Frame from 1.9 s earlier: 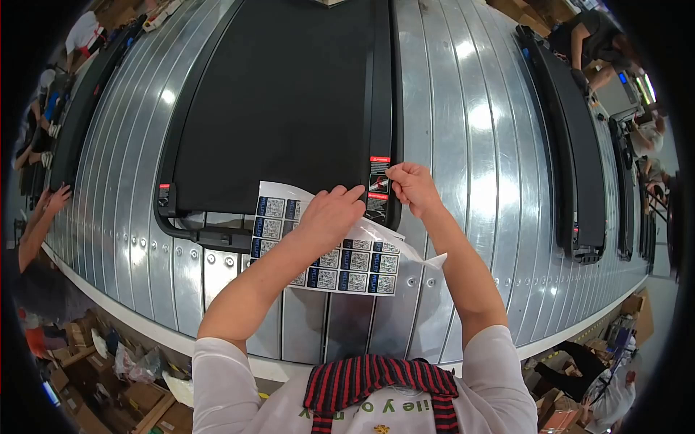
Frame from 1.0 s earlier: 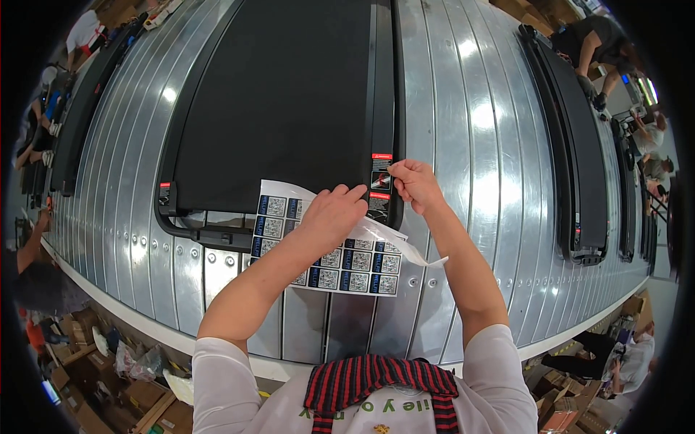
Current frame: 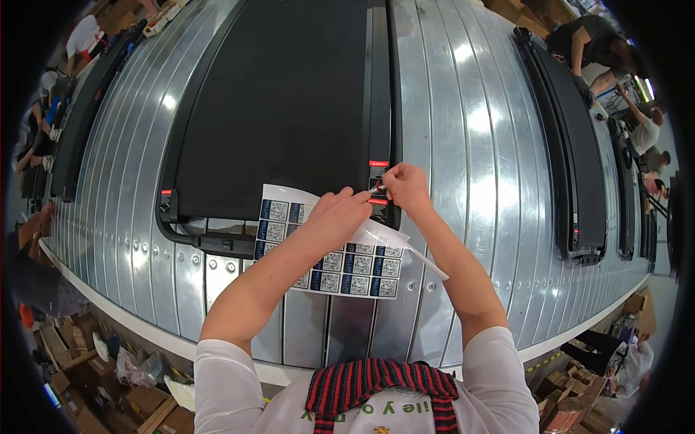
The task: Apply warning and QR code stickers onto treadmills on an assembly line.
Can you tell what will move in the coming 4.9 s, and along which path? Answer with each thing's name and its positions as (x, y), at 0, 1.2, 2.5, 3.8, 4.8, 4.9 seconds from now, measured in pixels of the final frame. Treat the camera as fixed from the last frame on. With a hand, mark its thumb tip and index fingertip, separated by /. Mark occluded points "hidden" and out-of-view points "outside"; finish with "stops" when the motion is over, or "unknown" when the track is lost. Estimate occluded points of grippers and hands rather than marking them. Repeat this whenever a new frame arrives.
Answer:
sheet of blue QR code stickers: (328, 252) (384, 326) (216, 396) (214, 379) (191, 387) (181, 384)
white backing paper strip: (376, 233) (320, 308) (162, 315) (158, 294) (137, 306) (136, 308)
left hand: (353, 219)/(357, 218) (324, 333)/(324, 306) (181, 351)/(193, 339) (177, 329)/(187, 313) (154, 342)/(161, 324) (149, 338)/(154, 321)
right hand: (386, 174)/(388, 180) (422, 322)/(409, 301) (198, 359)/(193, 346) (194, 339)/(188, 320) (169, 350)/(170, 333) (159, 349)/(158, 334)

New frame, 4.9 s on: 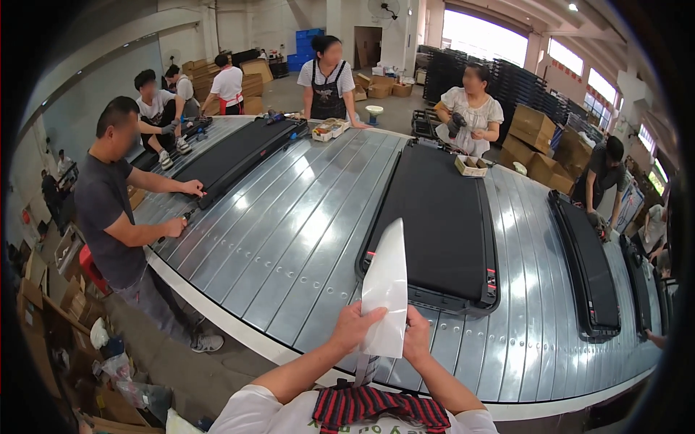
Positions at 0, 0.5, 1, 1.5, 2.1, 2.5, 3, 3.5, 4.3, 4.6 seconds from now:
sheet of blue QR code stickers: (367, 368) (324, 347) (341, 271) (322, 319) (341, 282) (321, 296) (336, 288) (361, 310) (387, 319) (375, 324)
white backing paper strip: (384, 289) (331, 286) (317, 259) (324, 267) (316, 252) (334, 263) (322, 269) (342, 281) (354, 304) (347, 308)
single QR code sticker: hidden hidden hidden hidden (361, 260) (304, 268) (360, 267) (425, 265) (442, 261) (416, 260)
left hand: (383, 311)/(383, 306) (324, 292)/(334, 288) (310, 273)/(327, 266) (316, 275)/(330, 267) (311, 264)/(317, 260) (324, 278)/(327, 270) (316, 277)/(320, 272) (332, 290)/(340, 282) (344, 330)/(347, 323) (332, 337)/(335, 330)
right hand: (384, 323)/(392, 311) (334, 304)/(340, 294) (329, 285)/(331, 277) (327, 280)/(331, 275) (359, 266)/(359, 268) (312, 278)/(315, 272) (316, 292)/(317, 285) (386, 309)/(427, 272) (425, 290)/(442, 271) (403, 307)/(418, 270)

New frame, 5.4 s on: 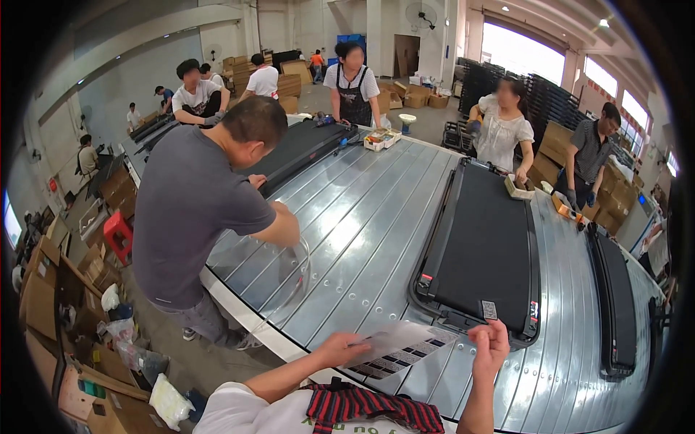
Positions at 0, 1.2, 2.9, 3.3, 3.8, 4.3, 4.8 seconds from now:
sheet of blue QR code stickers: (404, 354) (379, 365) (379, 378) (389, 370) (399, 318) (402, 309) (401, 309)
white backing paper strip: (382, 340) (362, 357) (376, 371) (389, 361) (401, 309) (411, 301) (412, 301)
single QR code sticker: (490, 311) (409, 357) (445, 360) (462, 343) (438, 266) (430, 265) (430, 266)
left hand: (368, 350)/(370, 344) (343, 356)/(354, 352) (363, 362)/(372, 364) (372, 355)/(381, 357) (387, 302)/(390, 304) (401, 290)/(406, 291) (402, 290)/(407, 289)
right hand: (478, 332)/(485, 320) (416, 362)/(416, 363) (454, 367)/(450, 371) (466, 354)/(464, 356) (441, 279)/(442, 282) (433, 277)/(434, 281) (434, 279)/(434, 282)

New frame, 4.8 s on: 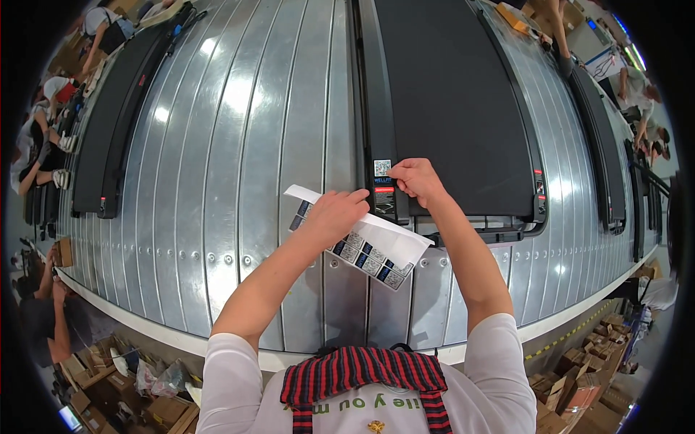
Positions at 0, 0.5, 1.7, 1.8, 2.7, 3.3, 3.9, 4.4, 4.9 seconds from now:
sheet of blue QR code stickers: (362, 251) (360, 247) (344, 291) (328, 324) hidden hidden hidden (97, 310) (84, 280)
white backing paper strip: (371, 230) (373, 224) (337, 282) (319, 309) (233, 430) outside (194, 398) (95, 323) (84, 286)
left hand: (349, 217)/(357, 213) (349, 215)/(359, 209) (326, 282)/(326, 280) (301, 323)/(305, 319) (266, 423)/(268, 418) outside/(227, 433) (187, 415)/(187, 408) (99, 338)/(99, 323) (79, 298)/(86, 284)
right hand: (391, 173)/(392, 176) (390, 171)/(394, 176) (388, 185)/(391, 175) (379, 191)/(381, 181) (360, 187)/(368, 166) (299, 298)/(299, 283) (313, 297)/(311, 283) (210, 303)/(207, 294) (114, 305)/(113, 292)

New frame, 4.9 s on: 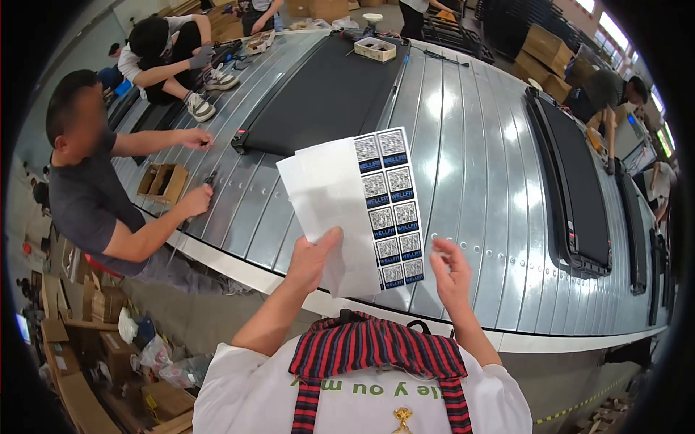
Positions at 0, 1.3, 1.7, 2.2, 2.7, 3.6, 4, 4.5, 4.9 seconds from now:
sheet of blue QR code stickers: (380, 213) (301, 384) (319, 379) (268, 391) (265, 419) outside (353, 433) outside outside
white backing paper strip: (329, 222) (270, 433) outside outside outside outside stops
left hand: (337, 231)/(341, 221) outside outside outside outside outside outside outside outside
right hand: (436, 256)/(437, 243) (319, 370)/(317, 367) (329, 371)/(327, 368) (280, 388)/(283, 382) (272, 422)/(274, 415) outside outside/(364, 432) outside outside

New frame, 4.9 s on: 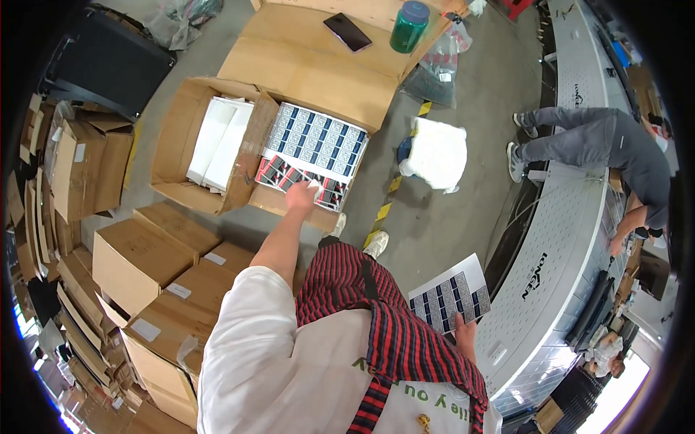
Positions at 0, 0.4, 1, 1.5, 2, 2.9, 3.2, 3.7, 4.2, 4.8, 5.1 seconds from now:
sheet of blue QR code stickers: (450, 297) (446, 266) (522, 328) (532, 362) (552, 361) (557, 366) (560, 349) (561, 303) (574, 330) stops
strip of red warning stickers: (295, 179) (356, 165) (522, 368) (550, 359) (572, 349) (569, 359) (570, 341) (564, 297) (574, 331) stops
left hand: (318, 188)/(309, 189) (378, 166)/(366, 168) (494, 361)/(505, 359) (554, 354)/(557, 351) (577, 347)/(576, 347) (572, 360)/(572, 357) (573, 341)/(572, 339) (565, 292)/(565, 281) (573, 319)/(571, 320) (586, 310)/(581, 312) (559, 333)/(554, 335)
right hand: (457, 315)/(458, 311) (452, 287)/(445, 290) (507, 360)/(514, 359) (540, 362)/(544, 361) (560, 364)/(561, 359) (560, 380)/(560, 379) (568, 387)/(574, 377) (561, 390)/(565, 380) (544, 365)/(547, 361) (559, 360)/(557, 355) (566, 353)/(567, 348)

